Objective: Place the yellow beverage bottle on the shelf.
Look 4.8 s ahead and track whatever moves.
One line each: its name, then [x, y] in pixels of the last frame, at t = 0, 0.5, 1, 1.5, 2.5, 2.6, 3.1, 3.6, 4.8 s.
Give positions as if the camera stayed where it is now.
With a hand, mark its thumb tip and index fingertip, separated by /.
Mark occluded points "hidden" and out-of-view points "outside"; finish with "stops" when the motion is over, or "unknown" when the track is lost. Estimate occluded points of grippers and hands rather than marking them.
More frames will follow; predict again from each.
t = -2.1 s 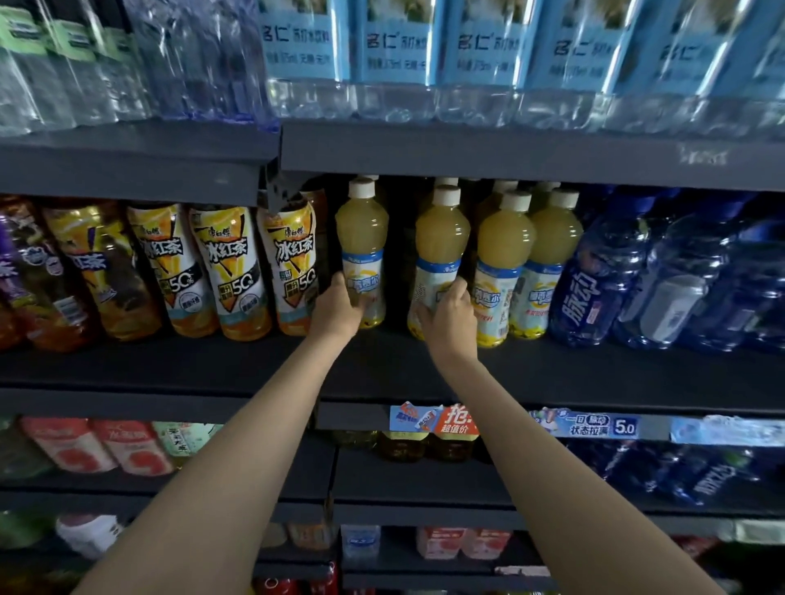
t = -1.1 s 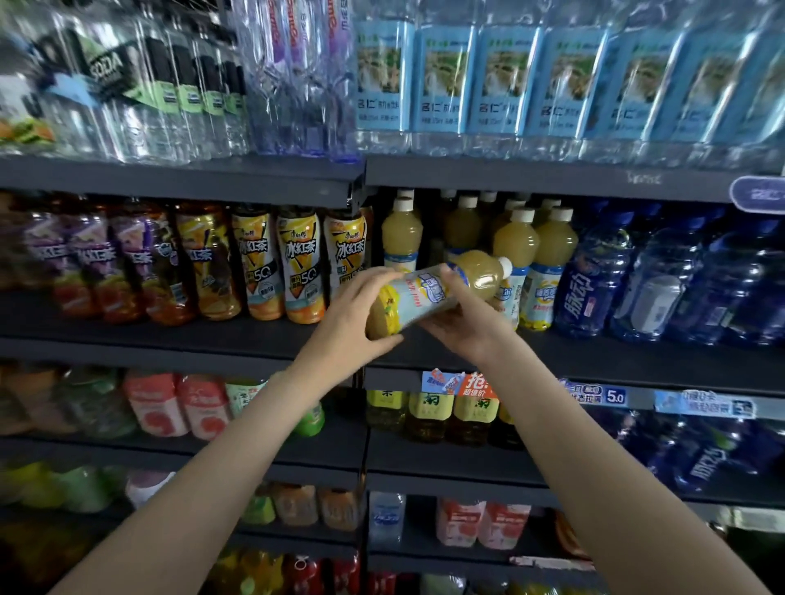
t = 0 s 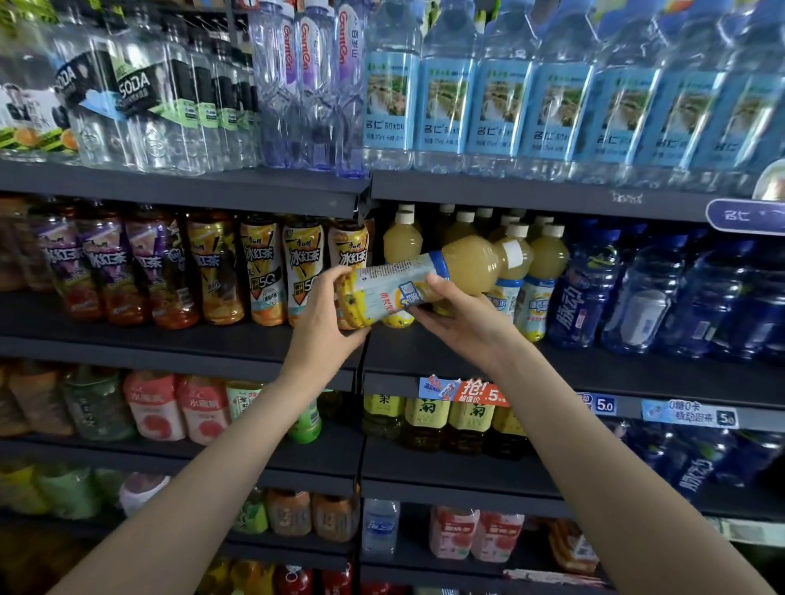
yellow drink bottle with white cap: [427, 278] [398, 302] [396, 283] [399, 275] [400, 261] stops
yellow drink bottle with white cap: [460, 231] [460, 231] [460, 231] [453, 252] [432, 274] [430, 272] [403, 297] [417, 309] [417, 288]
left hand: [375, 324]/[350, 268] [394, 337]/[376, 295] [405, 310]/[386, 291] [405, 301]/[386, 282] [393, 311]/[396, 313] [390, 303]/[400, 308] [374, 315]/[362, 284] [385, 361]/[373, 316] [412, 328]/[395, 288]
right hand: [425, 277]/[422, 279] [386, 314]/[407, 297] [410, 303]/[430, 294] [438, 291]/[464, 279] [431, 284]/[432, 282] [432, 276]/[428, 278] [417, 288]/[413, 297] [408, 315]/[421, 304] [410, 314]/[427, 256]

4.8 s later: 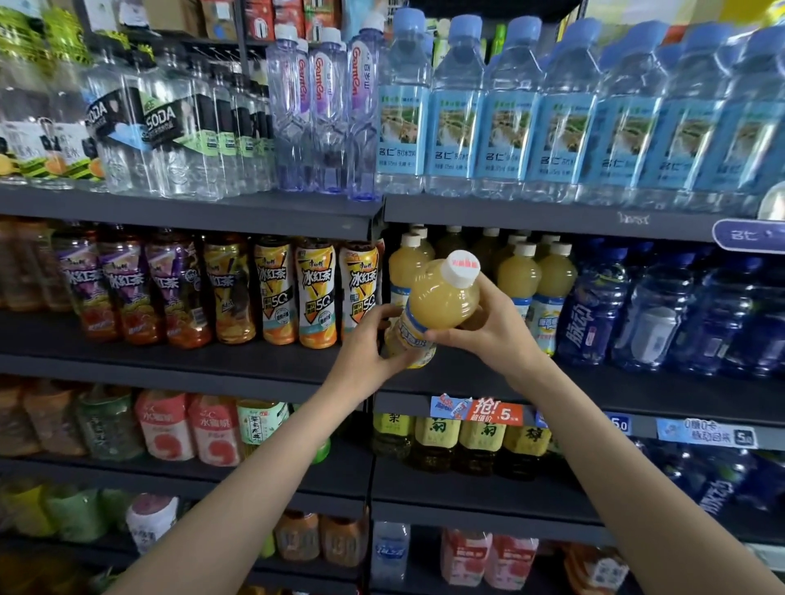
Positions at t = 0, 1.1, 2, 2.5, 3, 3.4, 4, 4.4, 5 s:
yellow drink bottle with white cap: [432, 309] [388, 295] stops
yellow drink bottle with white cap: [451, 243] [451, 274] [456, 310] [476, 303] [473, 306] [457, 315] [480, 299] [493, 313] [457, 303]
left hand: [424, 347]/[407, 307] [403, 333]/[382, 303] [386, 327]/[377, 307] [431, 324]/[448, 337] [444, 373]/[421, 323] [442, 369]/[419, 326] [435, 337]/[414, 311] [408, 338]/[386, 301] [398, 330]/[374, 309]
right hand: [423, 334]/[439, 277] [447, 291]/[457, 289] [436, 321]/[463, 305] [478, 299]/[465, 299] [466, 316]/[470, 302] [445, 347]/[449, 312] [494, 280]/[476, 289] [470, 322]/[483, 311] [439, 340]/[465, 329]

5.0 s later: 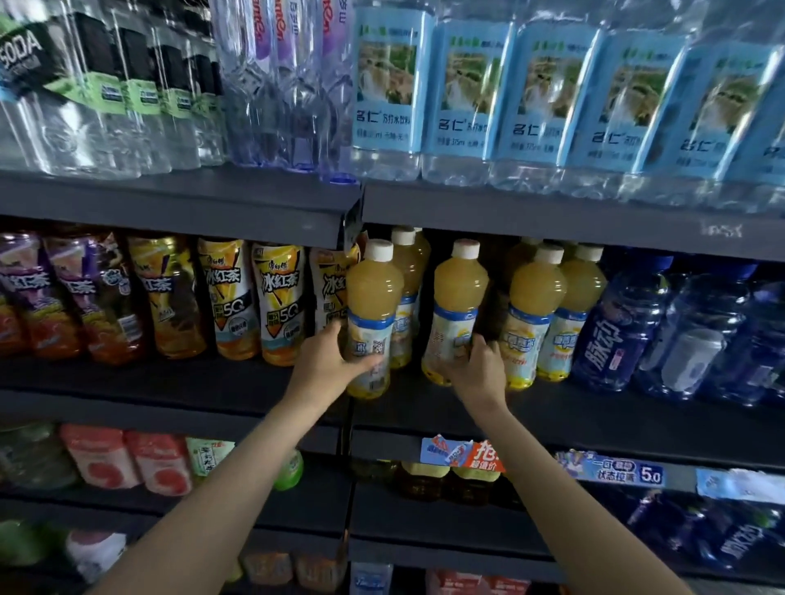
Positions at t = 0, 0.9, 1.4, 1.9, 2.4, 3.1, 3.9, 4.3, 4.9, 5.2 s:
yellow drink bottle with white cap: [372, 319] [385, 325] [473, 311] [480, 296] [519, 326] stops
yellow drink bottle with white cap: [455, 313] [439, 279] hidden hidden hidden hidden hidden hidden hidden hidden
yellow drink bottle with white cap: [531, 317] [531, 317] [531, 316] [530, 313] [514, 325] [538, 361] [492, 391] [503, 373] [537, 371] [476, 371]
left hand: [382, 351]/[353, 322] [396, 361]/[369, 333] [458, 336]/[428, 330] [441, 331]/[427, 311] [463, 367]/[456, 351] [441, 381]/[433, 358] [440, 439]/[427, 376] [410, 394]/[371, 339] [420, 388]/[411, 329] [439, 395]/[419, 341]
right hand: [432, 359]/[464, 343] [446, 333]/[459, 312] [501, 354]/[538, 335] [499, 346]/[531, 340] [478, 334]/[463, 331] [506, 319]/[489, 307] [457, 385]/[460, 335] [456, 335]/[463, 321] [511, 332]/[507, 335] [430, 358]/[467, 323]

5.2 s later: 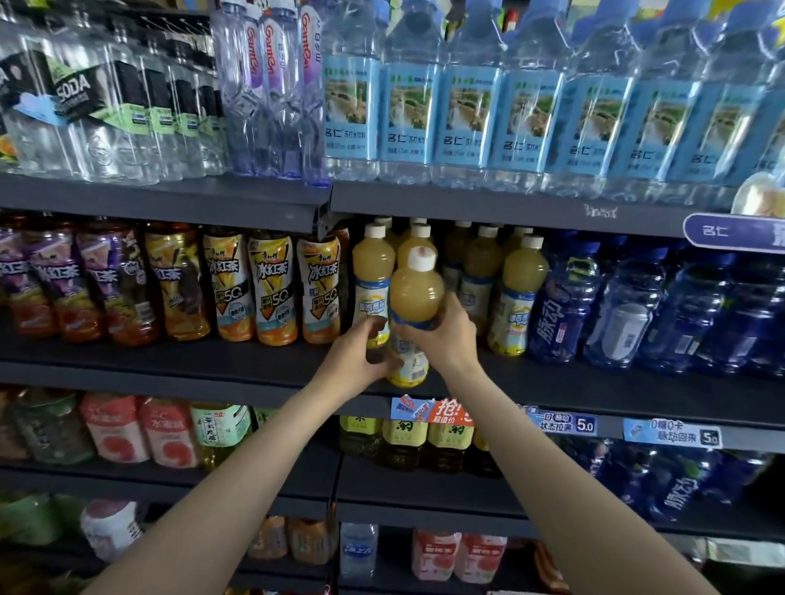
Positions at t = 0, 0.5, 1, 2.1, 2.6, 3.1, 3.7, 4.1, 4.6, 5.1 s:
yellow drink bottle with white cap: [413, 317] [413, 289] [418, 272] [413, 273] [413, 273] [413, 273] [413, 273] [413, 273] [413, 273] hidden
yellow drink bottle with white cap: [480, 277] [480, 277] [480, 277] [475, 271] [454, 287] [477, 306] [473, 315] [429, 323] [33, 450] outside
left hand: [404, 357]/[389, 316] [409, 329]/[390, 310] [388, 304]/[352, 283] [390, 323]/[351, 292] [380, 327]/[372, 299] [438, 322]/[439, 321] [423, 351]/[409, 299] [421, 406]/[406, 338] [22, 495]/[69, 465] outside
right hand: [394, 325]/[427, 299] [403, 324]/[421, 310] [409, 305]/[428, 304] [460, 304]/[489, 288] [437, 323]/[464, 313] [453, 314]/[455, 318] [458, 293]/[464, 305] [398, 306]/[427, 320] [46, 363]/[137, 333] outside

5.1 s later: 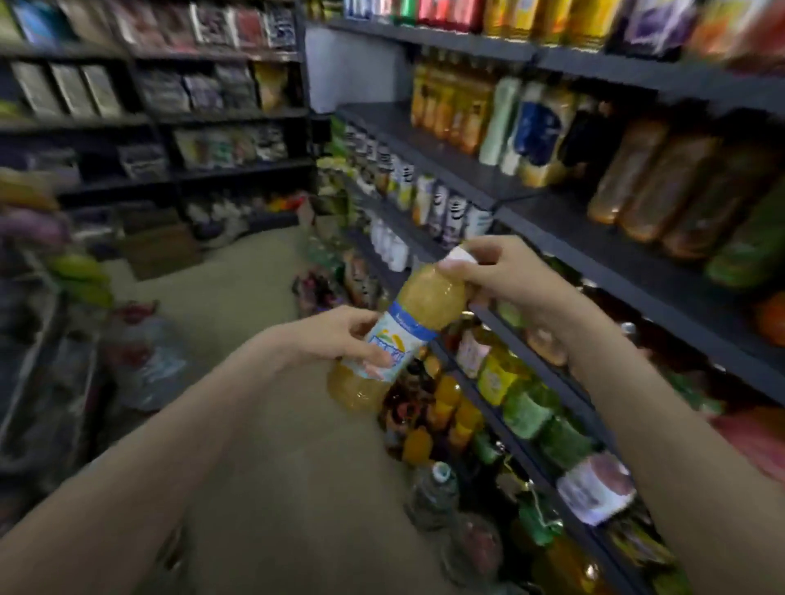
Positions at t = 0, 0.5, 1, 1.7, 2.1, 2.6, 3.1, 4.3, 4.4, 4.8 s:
yellow drink bottle with white cap: [402, 331] [299, 213] [246, 159] [304, 176] [320, 208] [314, 214] hidden hidden hidden hidden
left hand: [393, 365]/[401, 344] [256, 224]/[263, 223] [224, 154]/[228, 156] [285, 158]/[287, 159] [298, 190]/[300, 192] [298, 196]/[300, 197] [290, 150]/[293, 151] [420, 197]/[448, 190] [477, 221]/[515, 207] outside
right hand: [434, 265]/[447, 274] [289, 201]/[300, 198] [247, 155]/[251, 152] [305, 176]/[312, 178] [319, 209]/[325, 210] [319, 210]/[320, 212] [303, 147]/[308, 149] [334, 241]/[343, 243] [367, 290]/[379, 308] unknown

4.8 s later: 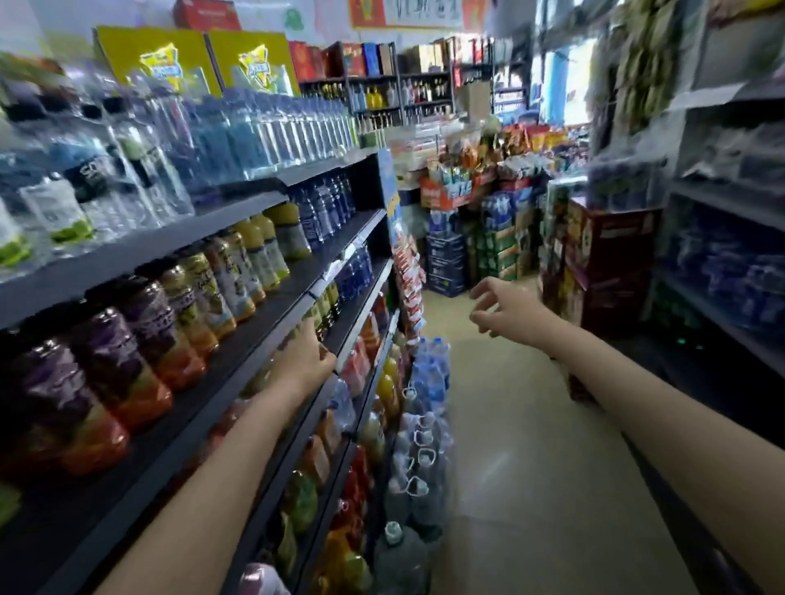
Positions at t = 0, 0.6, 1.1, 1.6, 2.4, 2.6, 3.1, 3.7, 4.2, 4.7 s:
yellow drink bottle with white cap: hidden [294, 225] [294, 225] [293, 224] [336, 220] [342, 230] [337, 232] [326, 219] [321, 217] [317, 216]
left hand: [327, 351]/[314, 324] [299, 264]/[294, 249] [275, 238]/[262, 210] [283, 246]/[268, 218] [358, 221]/[346, 223] [361, 222]/[358, 225] [359, 237]/[340, 219] [345, 226]/[332, 200] [334, 234]/[328, 204] [334, 240]/[311, 220]
right hand: [468, 314]/[471, 300] [371, 247]/[373, 238] [330, 226]/[322, 205] [294, 222]/[282, 193] [334, 200]/[323, 188] [336, 204]/[327, 201] [342, 215]/[335, 230] [329, 204]/[324, 216] [327, 201]/[318, 212] [333, 203]/[317, 206]

